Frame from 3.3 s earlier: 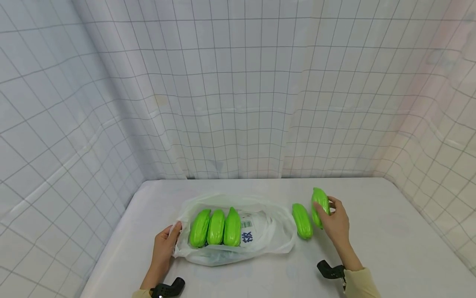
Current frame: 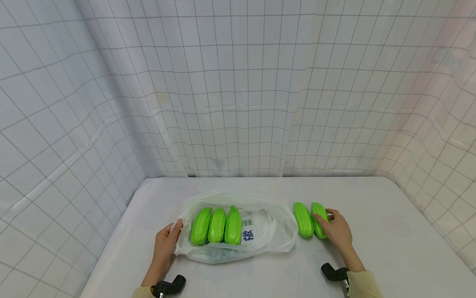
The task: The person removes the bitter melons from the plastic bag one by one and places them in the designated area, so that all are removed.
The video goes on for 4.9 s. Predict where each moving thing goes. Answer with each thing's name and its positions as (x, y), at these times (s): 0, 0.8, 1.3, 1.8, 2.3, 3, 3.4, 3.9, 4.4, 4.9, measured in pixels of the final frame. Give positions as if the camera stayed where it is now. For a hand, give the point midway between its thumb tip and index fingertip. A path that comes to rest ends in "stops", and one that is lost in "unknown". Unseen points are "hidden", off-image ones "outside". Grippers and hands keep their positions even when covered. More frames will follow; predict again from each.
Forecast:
right hand: (313, 213) (314, 212) (315, 212) (316, 211) (318, 207) (315, 200) (312, 198) (301, 200) (286, 204) (276, 206)

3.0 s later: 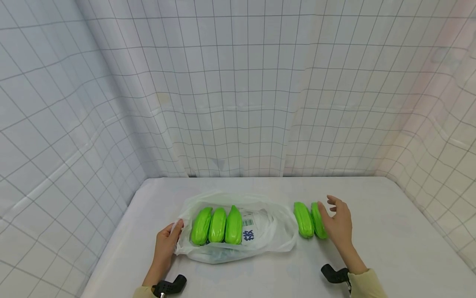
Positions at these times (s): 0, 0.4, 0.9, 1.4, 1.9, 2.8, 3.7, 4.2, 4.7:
right hand: (316, 200) (313, 198) (301, 199) (287, 204) (277, 206) (258, 208) (241, 211) (233, 218) (229, 220)

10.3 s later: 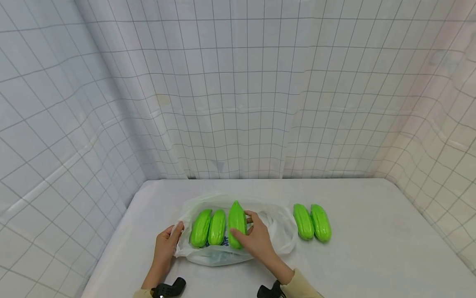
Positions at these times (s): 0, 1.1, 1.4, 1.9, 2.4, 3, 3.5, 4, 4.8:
green bitter melon with pointed tip: (237, 224) (247, 220) (251, 219) (261, 214) (269, 209) (282, 202) (291, 199) (302, 198) (319, 198)
right hand: (230, 219) (241, 214) (245, 213) (254, 208) (263, 204) (278, 198) (287, 196) (298, 194) (315, 195)

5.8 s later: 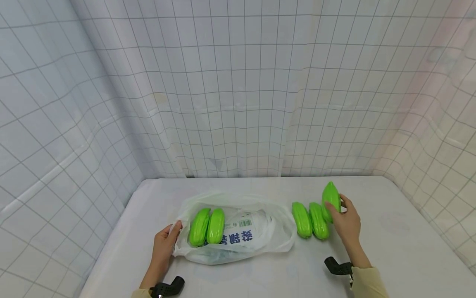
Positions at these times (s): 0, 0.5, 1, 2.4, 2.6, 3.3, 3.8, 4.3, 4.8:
green bitter melon with pointed tip: (331, 203) (334, 205) (335, 209) (335, 215) stops
right hand: (326, 198) (329, 201) (330, 205) (328, 211) (328, 211) (329, 211) (330, 212) (330, 210) (331, 205)

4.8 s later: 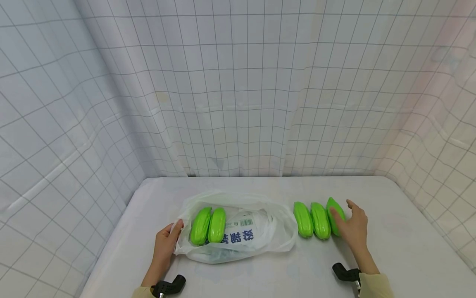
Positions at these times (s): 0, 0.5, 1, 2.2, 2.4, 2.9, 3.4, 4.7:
right hand: (332, 205) (329, 198) (320, 195) (286, 203) (283, 205) (268, 208) (254, 208) (225, 220)

